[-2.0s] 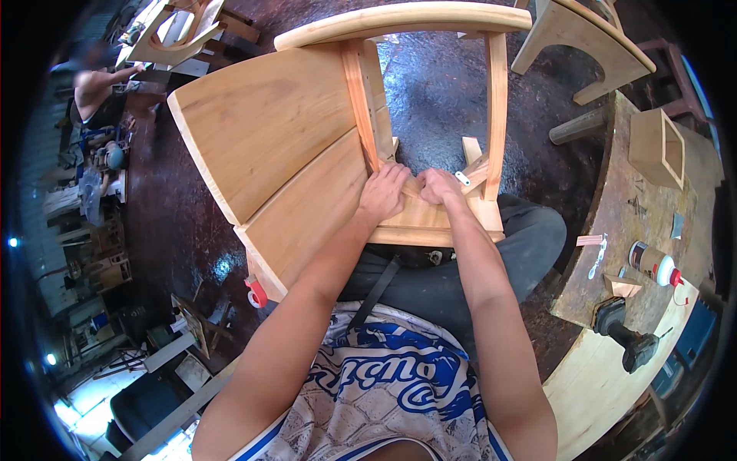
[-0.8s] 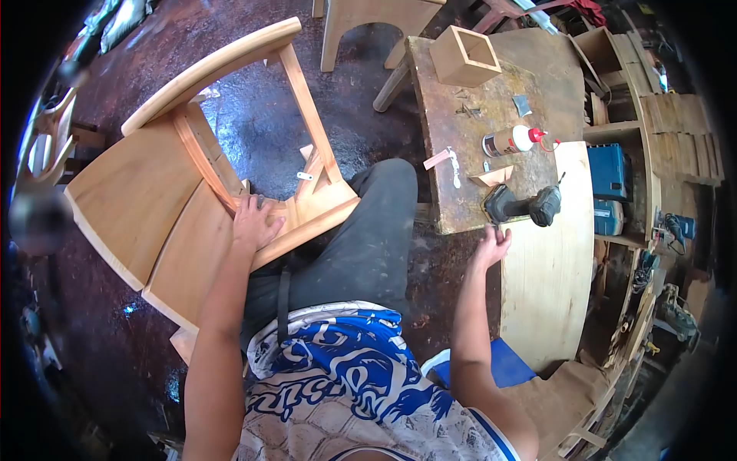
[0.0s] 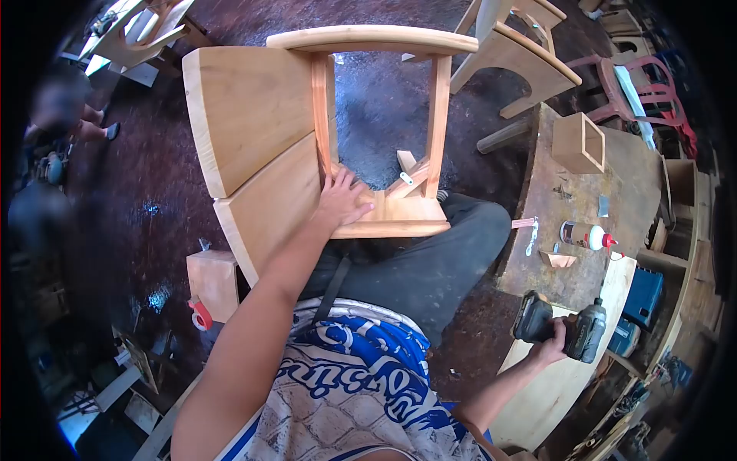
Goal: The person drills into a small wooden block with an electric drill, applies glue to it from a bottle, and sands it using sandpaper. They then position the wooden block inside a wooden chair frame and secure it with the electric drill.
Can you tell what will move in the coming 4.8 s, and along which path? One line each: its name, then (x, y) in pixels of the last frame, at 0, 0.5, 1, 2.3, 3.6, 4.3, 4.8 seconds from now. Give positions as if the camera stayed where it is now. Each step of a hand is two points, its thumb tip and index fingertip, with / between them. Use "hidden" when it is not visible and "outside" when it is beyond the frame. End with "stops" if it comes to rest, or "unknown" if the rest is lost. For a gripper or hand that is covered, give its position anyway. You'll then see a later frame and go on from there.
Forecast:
black and yellow cordless drill: (561, 328) (491, 177) (428, 170) stops
wooden chair frame: (317, 144) (319, 156) stops
small triangular wooden block: (360, 190) (355, 192) (350, 181) stops
left hand: (372, 206)/(363, 184) (370, 213)/(361, 190) (367, 206)/(360, 188) (366, 203)/(361, 186) (357, 200)/(359, 188) stops
right hand: (558, 321)/(567, 319) (479, 191)/(481, 157) (411, 162)/(411, 168) (409, 166)/(410, 172) (410, 171)/(410, 175) stops

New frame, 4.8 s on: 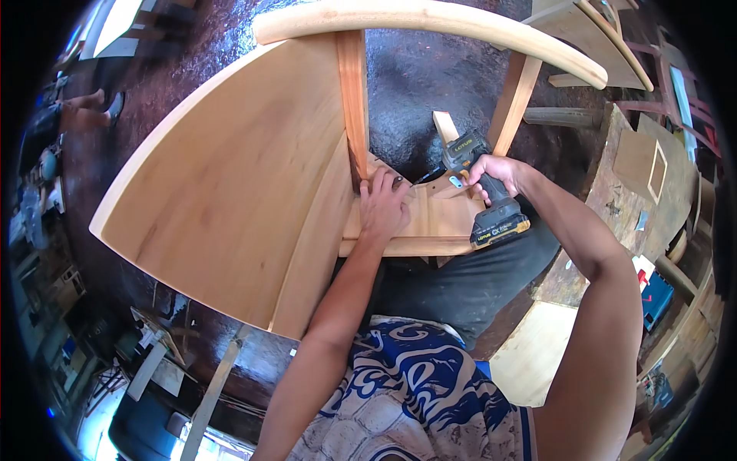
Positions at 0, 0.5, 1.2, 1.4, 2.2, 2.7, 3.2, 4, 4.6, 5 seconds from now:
black and yellow cordless drill: (487, 184) (487, 186) (497, 190) (499, 192) (505, 192) (504, 191) (503, 191) (486, 187) stops
wooden chair frame: (348, 148) (347, 148) (347, 141) (349, 138) (342, 134) (341, 134) (339, 136) (344, 143) (345, 143) (347, 148)
small triangular wooden block: (393, 176) (392, 179) (397, 176) (408, 184) stops
left hand: (400, 205)/(404, 190) (401, 207)/(406, 189) (400, 199)/(407, 180) (397, 189)/(405, 167) (400, 192)/(393, 175) (404, 191)/(395, 174) (403, 193)/(396, 176) (400, 192)/(395, 175) (397, 185)/(395, 177) (397, 185)/(395, 175)
right hand: (468, 181)/(468, 184) (470, 183)/(469, 185) (479, 181)/(474, 186) (484, 185)/(482, 185) (497, 180)/(495, 181) unknown

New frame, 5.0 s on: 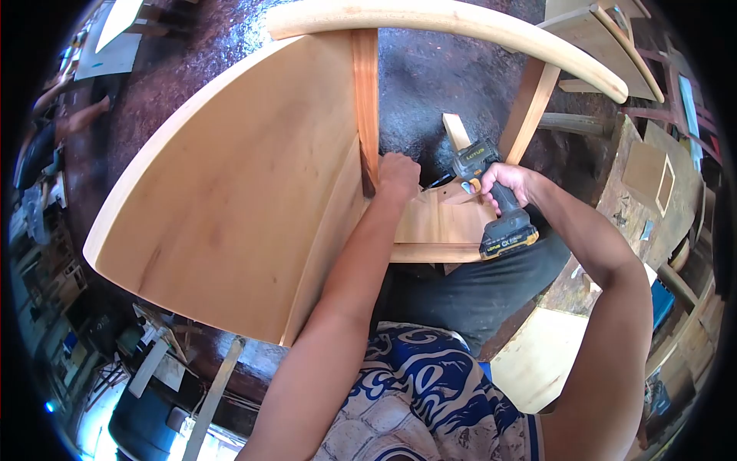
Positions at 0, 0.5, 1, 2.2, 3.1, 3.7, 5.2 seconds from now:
black and yellow cordless drill: (497, 195) (496, 195) (495, 197) (521, 224) (488, 196) (480, 192) (483, 173)
small triangular wooden block: (416, 195) (416, 196) (417, 197) (417, 191) (401, 183) stops
left hand: (408, 191)/(406, 180) (408, 183)/(406, 183) (410, 191)/(408, 181) (408, 200)/(406, 183) (380, 176)/(387, 195) stops
right hand: (483, 190)/(482, 191) (482, 192)/(476, 192) (479, 193)/(475, 193) (508, 214)/(504, 213) (481, 184)/(467, 177) (474, 177)/(460, 175) (472, 165)/(457, 162)

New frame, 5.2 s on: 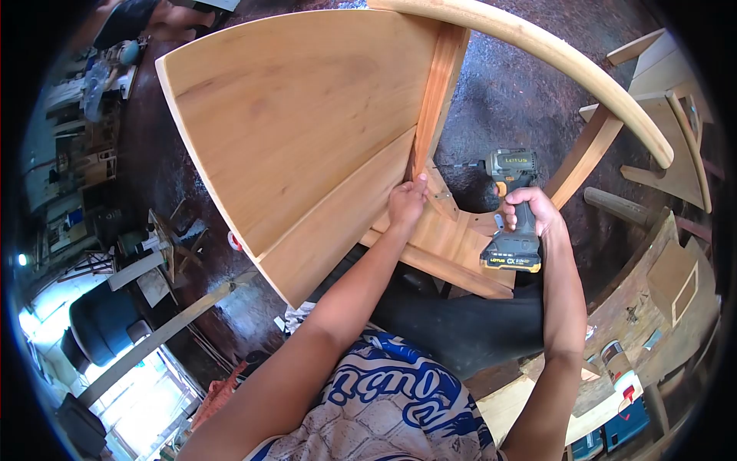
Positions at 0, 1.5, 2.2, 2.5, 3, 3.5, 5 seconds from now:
wooden chair frame: (411, 148) (426, 141) (418, 131) stops
left hand: (423, 175)/(425, 196) (448, 159)/(460, 146) (419, 170)/(424, 160) (419, 168)/(426, 157) (421, 168)/(425, 160) (421, 166)/(428, 149) (419, 171)/(431, 160)

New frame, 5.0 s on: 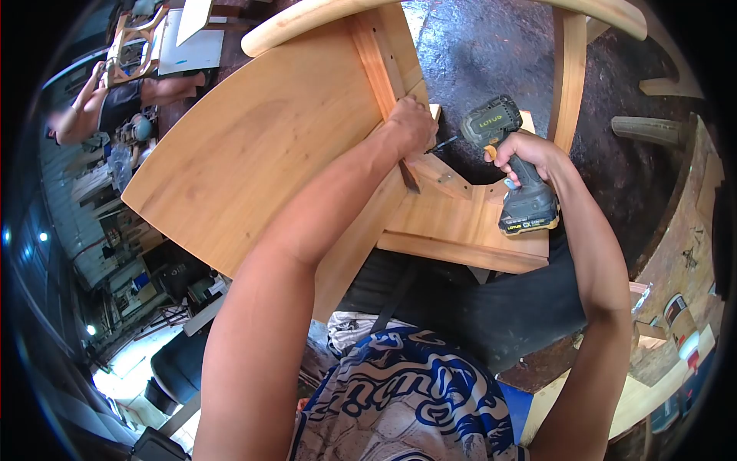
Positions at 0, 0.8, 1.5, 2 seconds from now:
left hand: (406, 162)/(415, 147) (456, 138)/(458, 114) (511, 109)/(509, 108) (512, 111)/(507, 112)

